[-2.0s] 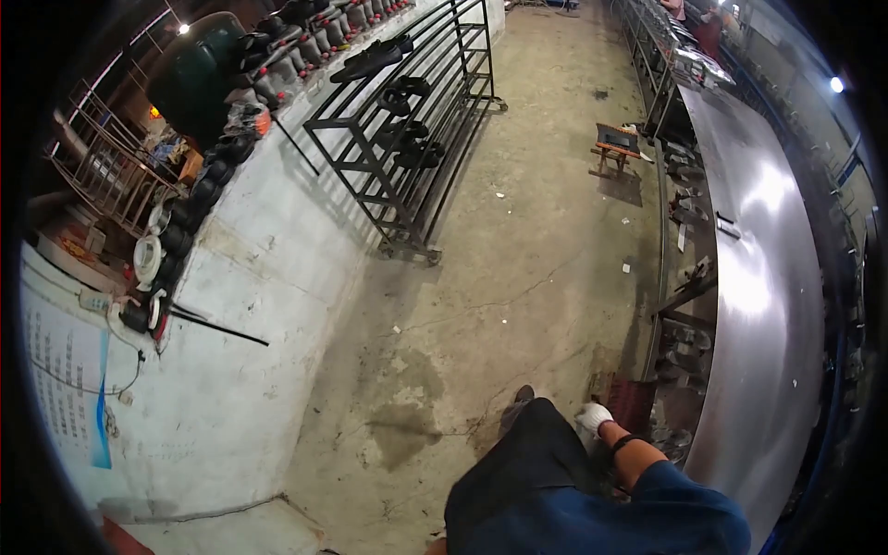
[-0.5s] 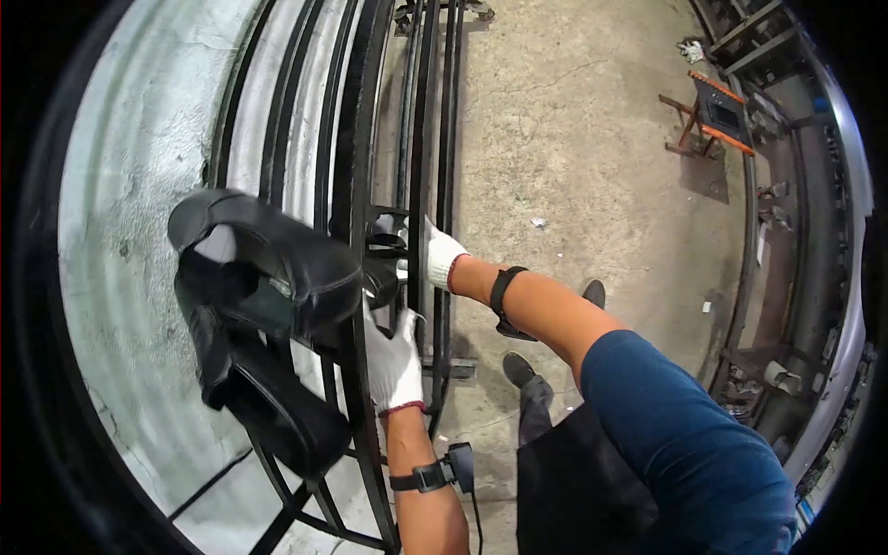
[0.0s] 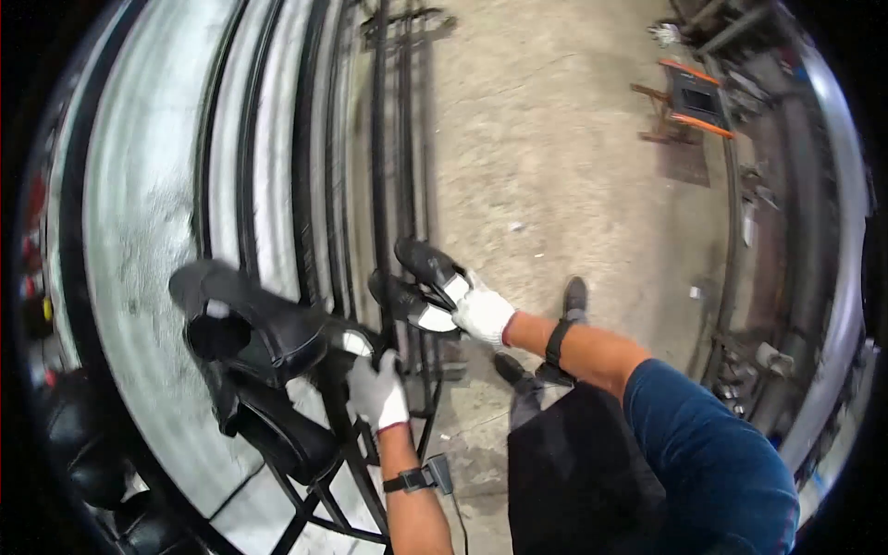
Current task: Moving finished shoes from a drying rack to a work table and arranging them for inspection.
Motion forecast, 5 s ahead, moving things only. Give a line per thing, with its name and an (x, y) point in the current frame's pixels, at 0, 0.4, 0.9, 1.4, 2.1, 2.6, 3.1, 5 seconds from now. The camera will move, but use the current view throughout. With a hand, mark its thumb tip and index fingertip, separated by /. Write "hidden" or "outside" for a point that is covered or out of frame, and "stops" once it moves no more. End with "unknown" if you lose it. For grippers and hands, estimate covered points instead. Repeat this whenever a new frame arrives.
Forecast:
pair of black loafers: (420, 284) (760, 353) (842, 323) (836, 313) stops
pair of black loafers: (347, 347) (382, 406) (533, 276) (767, 154) (839, 203) stops
left hand: (389, 353)/(365, 358) (438, 428)/(425, 417) (538, 324)/(514, 319) (762, 200)/(752, 170) (827, 214)/(830, 202) (682, 206)/(656, 208) (540, 442)/(505, 454) (822, 126)/(818, 111)
right hand: (456, 322)/(457, 310) (717, 379)/(724, 376) (819, 321)/(817, 328) (821, 305)/(821, 315) (797, 340)/(792, 338) (753, 339)/(744, 338) (748, 236)/(741, 227) (755, 333)/(747, 329)

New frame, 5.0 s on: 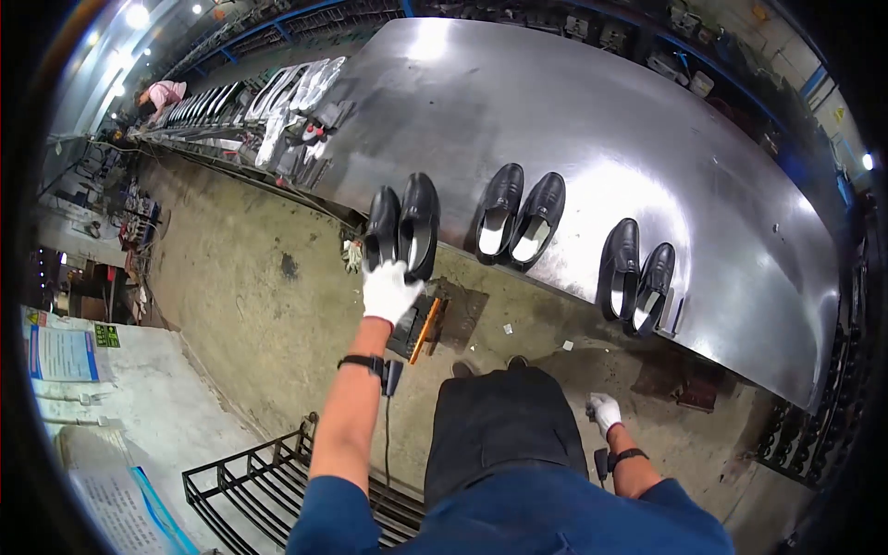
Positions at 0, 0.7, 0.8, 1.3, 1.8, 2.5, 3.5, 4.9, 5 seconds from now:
pair of black loafers: (401, 229) (422, 174) stops
pair of black loafers: outside outside outside outside outside outside (269, 247) (280, 207) (280, 207)
left hand: (420, 282)/(405, 278) (422, 267)/(415, 254) (427, 310)/(420, 305) (433, 540)/(433, 544) outside outside (314, 295)/(302, 282) (335, 268)/(334, 260) (340, 335)/(344, 333)
right hand: (591, 395)/(587, 393) (575, 421)/(571, 423) (576, 408)/(573, 410) (548, 339)/(550, 343) (449, 381)/(449, 380) (504, 413)/(508, 405) (513, 403)/(514, 400) (449, 459)/(454, 457) (447, 473)/(452, 471)

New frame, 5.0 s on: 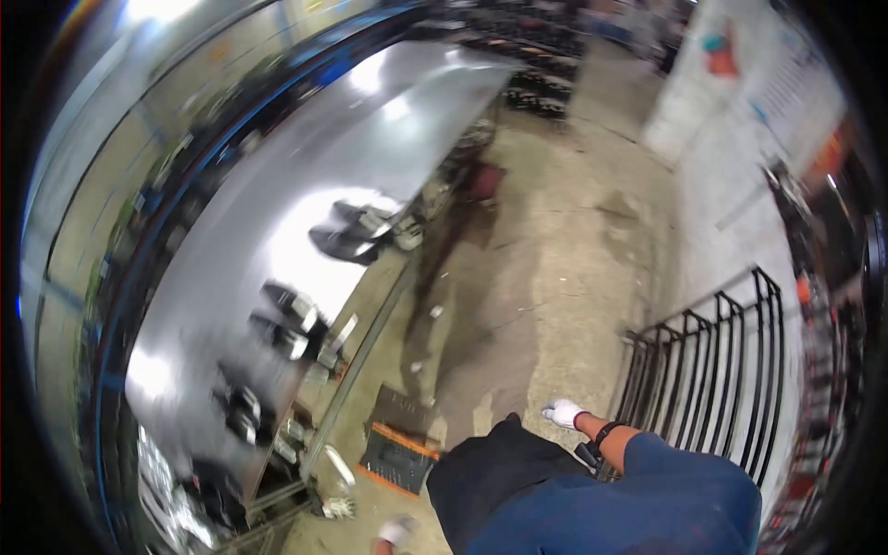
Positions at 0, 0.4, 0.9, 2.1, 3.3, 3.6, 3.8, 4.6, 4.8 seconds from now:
black metal wheeled shoe rack: (701, 382) (701, 382) (701, 382) (741, 321) (722, 167) (720, 154) (716, 147) stops
left hand: (404, 519)/(403, 516) (423, 480)/(421, 476) (445, 387)/(442, 387) (558, 310)/(548, 309) (534, 224)/(533, 229) (539, 212)/(539, 213) (536, 209)/(537, 211) (558, 211)/(556, 213) (565, 222)/(563, 223)
right hand: (543, 411)/(545, 407) (658, 404)/(658, 403) (726, 503)/(742, 505) (714, 401)/(718, 417) (720, 181)/(725, 196) (721, 157)/(726, 170) (718, 146)/(723, 157) (715, 127)/(718, 137) (716, 130)/(720, 139)

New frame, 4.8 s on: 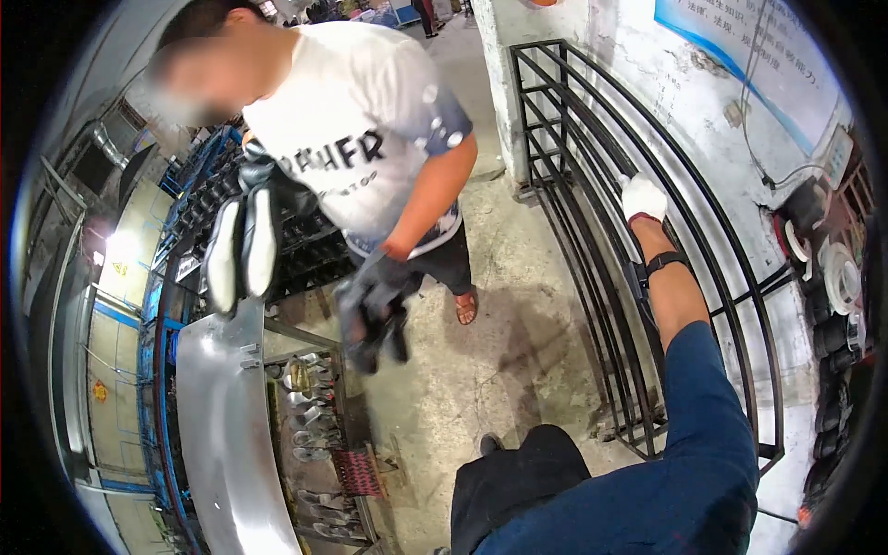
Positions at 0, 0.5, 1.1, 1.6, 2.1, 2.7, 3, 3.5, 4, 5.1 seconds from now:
black metal wheeled shoe rack: (627, 243) (629, 244) (619, 236) (615, 229) (613, 230) (611, 219) (596, 225) stops
left hand: (445, 554)/(446, 549) (458, 554)/(459, 550) outside (490, 549)/(491, 550) (487, 549)/(487, 549) (450, 535)/(451, 536) (426, 530)/(427, 531) (395, 502)/(398, 502) (374, 450)/(377, 455) (282, 330)/(276, 337)
right hand: (622, 176)/(638, 185) (619, 180)/(631, 189) (620, 186)/(634, 187) (621, 186)/(632, 171) (615, 188)/(619, 161) (605, 188)/(610, 160) (577, 220)/(578, 183) (607, 242)/(621, 202) (595, 221)/(609, 187) (320, 166)/(329, 158)

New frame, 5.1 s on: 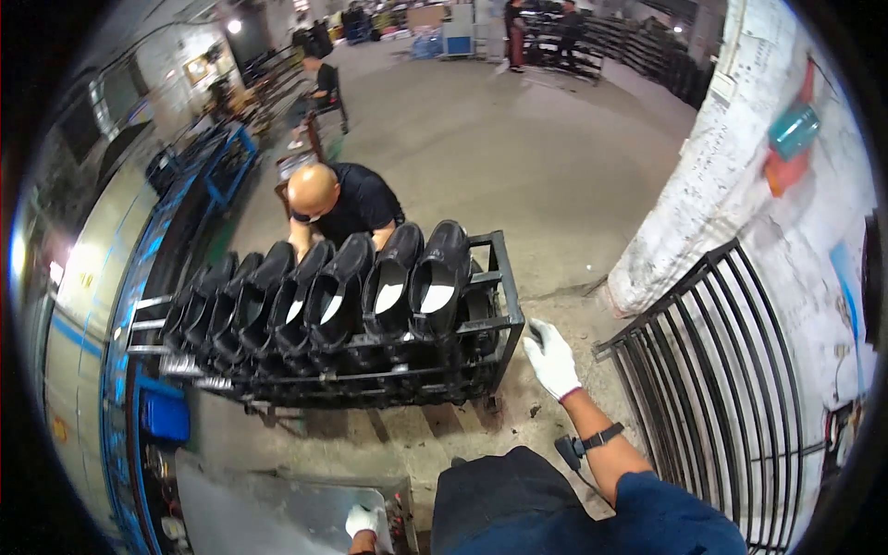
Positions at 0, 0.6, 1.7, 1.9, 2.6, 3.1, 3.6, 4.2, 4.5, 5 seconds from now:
left hand: (379, 509)/(364, 512) (372, 511)/(360, 513) (385, 520)/(379, 525) (381, 533)/(376, 535) (395, 516)/(386, 525) (383, 501)/(370, 513) (391, 499)/(377, 510) (396, 498)/(386, 506) (394, 497)/(387, 501) (393, 499)/(380, 505)
right hand: (529, 341)/(536, 323) (500, 293)/(518, 268) (511, 293)/(530, 268) (515, 295)/(531, 271) (522, 296)/(538, 273) (506, 293)/(521, 262) (501, 290)/(521, 260) (501, 286)/(522, 258) (505, 284)/(524, 256) (500, 282)/(509, 245)

